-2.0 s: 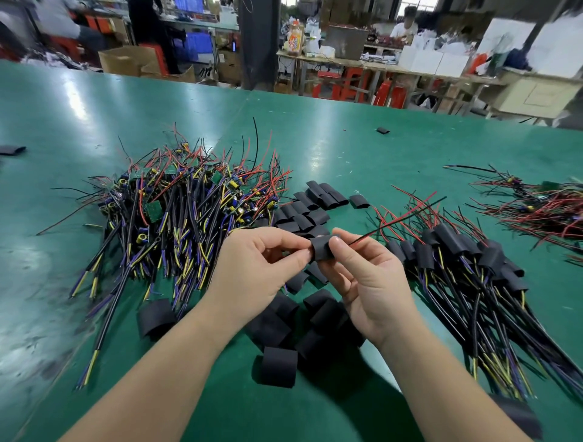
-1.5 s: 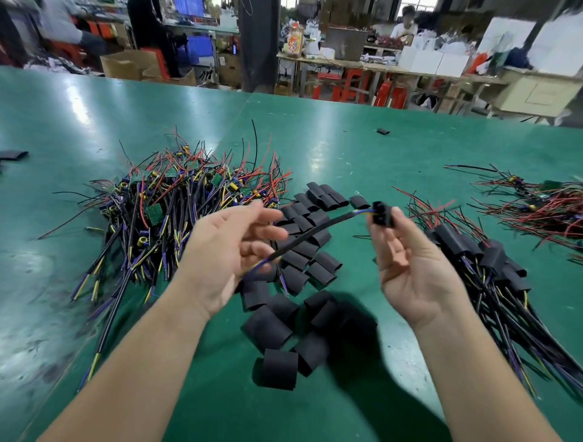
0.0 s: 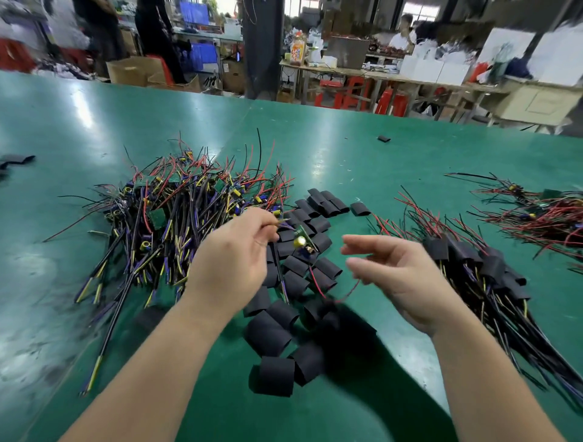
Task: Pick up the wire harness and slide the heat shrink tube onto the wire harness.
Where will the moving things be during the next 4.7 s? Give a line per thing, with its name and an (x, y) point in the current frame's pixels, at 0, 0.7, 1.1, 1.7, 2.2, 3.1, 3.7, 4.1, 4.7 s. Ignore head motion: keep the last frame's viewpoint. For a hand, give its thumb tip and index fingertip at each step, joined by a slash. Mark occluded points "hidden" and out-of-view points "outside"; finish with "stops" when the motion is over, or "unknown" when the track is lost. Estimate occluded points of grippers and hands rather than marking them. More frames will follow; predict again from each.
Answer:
wire harness with circuit board: (301, 240) (290, 220) (320, 251) (282, 234) (264, 225) (263, 223) (271, 247) (271, 245) (272, 251)
black heat shrink tube: hidden hidden hidden hidden (297, 318) (361, 275) (391, 230) (405, 222) (410, 227)
left hand: (267, 227)/(272, 225) (259, 220)/(271, 223) (303, 256)/(314, 240) (271, 238)/(280, 258) (250, 228)/(260, 247) (248, 230)/(259, 247) (259, 261)/(259, 276) (257, 259)/(258, 276) (254, 265)/(252, 282)
right hand: (341, 266)/(341, 241) (294, 297)/(291, 262) (322, 255)/(321, 241) (277, 321)/(292, 314) (281, 330)/(279, 305) (343, 284)/(338, 263) (405, 223)/(390, 220) (423, 215)/(397, 209) (424, 214)/(398, 212)

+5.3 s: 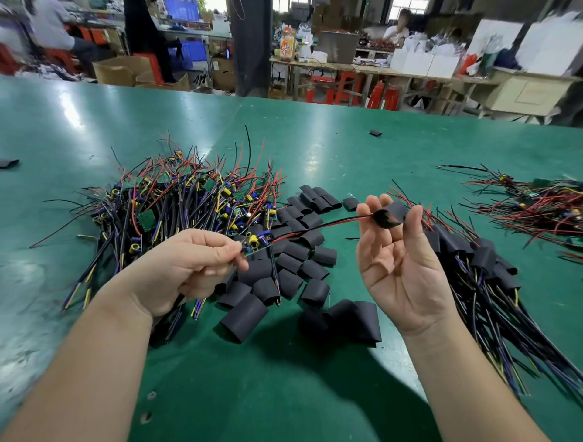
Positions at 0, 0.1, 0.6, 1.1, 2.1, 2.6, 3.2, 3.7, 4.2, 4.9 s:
wire harness with circuit board: (258, 240) (259, 240) (301, 245) (301, 261) (300, 256) (302, 253) (299, 258) (301, 254) (303, 251) (304, 247)
black heat shrink tube: (390, 215) (385, 215) (330, 236) (321, 248) (316, 250) (319, 248) (313, 255) (310, 251) (305, 249) (310, 244)
left hand: (246, 244)/(243, 272) (244, 248)/(250, 269) (286, 256)/(295, 274) (287, 272)/(293, 285) (292, 259)/(294, 278) (295, 250)/(289, 277) (296, 255)/(281, 278) (301, 256)/(288, 275) (299, 256)/(292, 271) (290, 246)/(290, 253)
right hand: (424, 213)/(381, 199) (411, 213)/(378, 196) (330, 240)/(327, 226) (323, 245)/(313, 240) (329, 233)/(314, 234) (334, 231)/(316, 239) (329, 236)/(308, 240) (326, 235)/(306, 233) (309, 251)/(301, 231) (310, 255)/(319, 229)

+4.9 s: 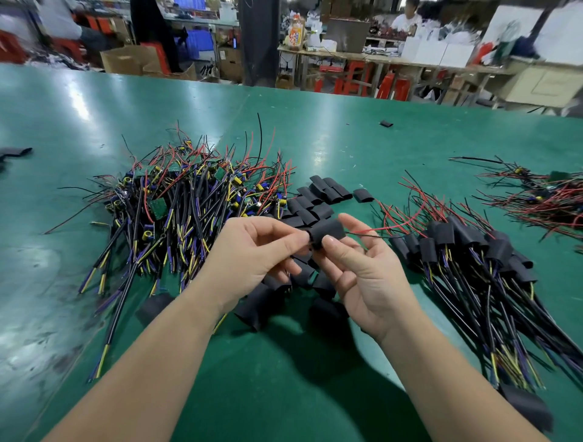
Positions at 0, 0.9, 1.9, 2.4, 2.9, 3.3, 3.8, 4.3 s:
wire harness with circuit board: (319, 235) (446, 231) hidden hidden hidden hidden hidden hidden
black heat shrink tube: (325, 232) (440, 225) (432, 224) stops
wire harness with circuit board: hidden hidden (345, 220) (323, 233) (324, 236) (298, 220) (275, 211) (274, 208)
black heat shrink tube: (324, 284) (324, 284) (324, 284) (324, 284) (324, 284) (327, 284) (327, 278) (400, 206)
left hand: (305, 234)/(305, 242) (227, 215)/(210, 216) (271, 226)/(283, 221) (307, 228)/(304, 242) (301, 246)/(314, 233) (286, 226)/(290, 242) (265, 217)/(276, 236) (262, 212)/(273, 234)
right hand: (326, 243)/(334, 218) (448, 225)/(440, 221) (362, 222)/(355, 210) (333, 238)/(333, 226) (342, 231)/(332, 224) (342, 277)/(333, 263) (311, 288)/(312, 260) (402, 207)/(395, 200)

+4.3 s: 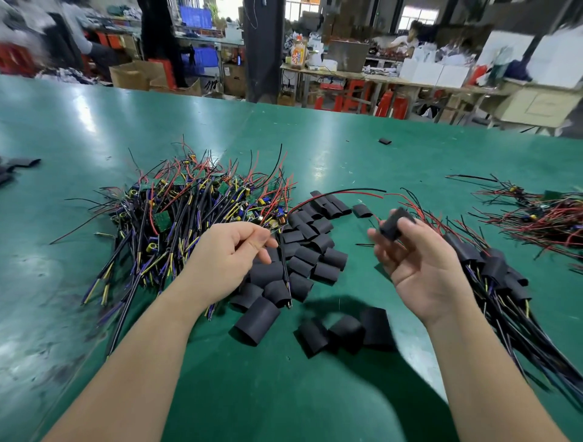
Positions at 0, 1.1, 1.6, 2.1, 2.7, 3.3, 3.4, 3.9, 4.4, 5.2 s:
wire harness with circuit board: (275, 223) (290, 238) (315, 251) (320, 245) (315, 245) (317, 238) (317, 240) (318, 246) (344, 231) (434, 254)
black heat shrink tube: (396, 224) (397, 217) (378, 228) (344, 237) (333, 242) (331, 240) (331, 242) (323, 246) (359, 224) (430, 242)
left hand: (264, 227)/(274, 249) (281, 245)/(290, 260) (304, 258)/(297, 275) (306, 246)/(316, 262) (304, 242)/(312, 248) (302, 239)/(310, 232) (303, 240)/(313, 232) (303, 246)/(310, 242) (271, 209)/(273, 216) (226, 240)/(206, 226)
right hand: (398, 224)/(392, 218) (404, 217)/(398, 217) (382, 225)/(374, 228) (346, 246)/(341, 220) (353, 242)/(340, 232) (348, 236)/(330, 237) (346, 237)/(335, 238) (341, 233)/(323, 241) (371, 225)/(363, 218) (453, 249)/(447, 236)

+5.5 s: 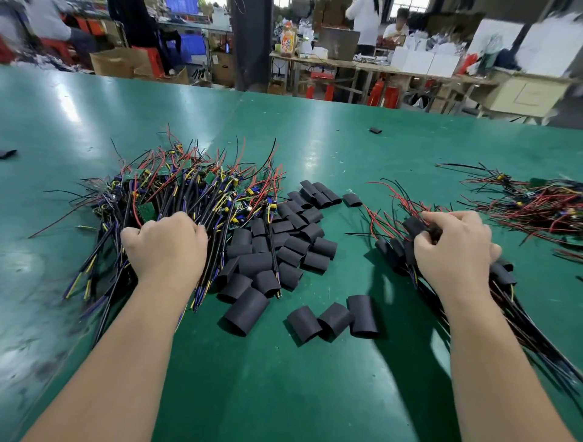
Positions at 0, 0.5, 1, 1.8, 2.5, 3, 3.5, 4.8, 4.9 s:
wire harness with circuit board: hidden (216, 120) (365, 214) (317, 246) (284, 239) (281, 229) (289, 241) (310, 239) (313, 242)
black heat shrink tube: (363, 315) (363, 315) (363, 315) (363, 315) (354, 287) (407, 218) (400, 224) (348, 229) (349, 228)
left hand: (195, 219)/(188, 230) (160, 179)/(169, 184) (228, 196)/(228, 212) (304, 256)/(311, 260) (263, 244)/(272, 253) (261, 237)/(270, 247) (268, 246)/(276, 255) (292, 250)/(299, 267) (296, 255)/(301, 271)
right hand: (427, 233)/(422, 213) (340, 245)/(329, 238) (387, 202)/(356, 190) (313, 263)/(316, 229) (344, 296)/(370, 289) (428, 202)/(425, 206) (417, 204)/(394, 207) (359, 222)/(351, 221) (359, 224)/(351, 216)

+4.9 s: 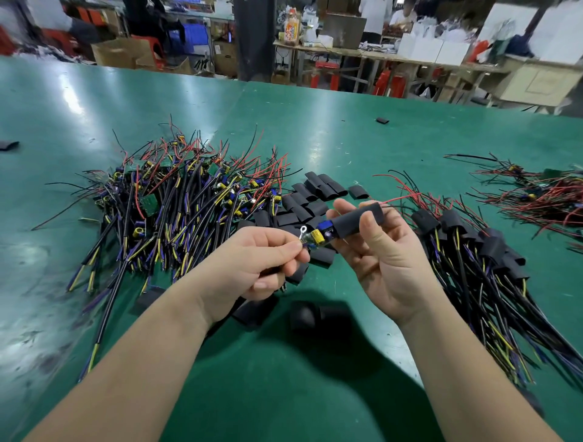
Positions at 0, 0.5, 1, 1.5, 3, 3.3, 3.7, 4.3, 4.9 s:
wire harness with circuit board: (318, 234) (317, 237) (316, 238) (323, 237) (383, 241) (397, 233) hidden hidden hidden
black heat shrink tube: (356, 220) (348, 227) (337, 234) (337, 233) (381, 236) (394, 229) (411, 221) stops
wire harness with circuit board: hidden hidden hidden hidden hidden (286, 155) (361, 208) (326, 234) (324, 230)
left hand: (301, 248)/(305, 264) (303, 248)/(304, 267) (300, 238)/(308, 229) (304, 240)/(314, 234) (203, 200)/(198, 206) (225, 201)/(224, 202) (263, 226)/(264, 224) (298, 238)/(310, 219) (315, 243)/(306, 197)
right hand: (367, 216)/(357, 208) (351, 223)/(347, 220) (337, 228)/(339, 229) (342, 223)/(337, 224) (376, 252)/(376, 253) (379, 252)/(388, 248) (357, 215)/(344, 193) (337, 219)/(339, 233) (350, 209)/(326, 227)

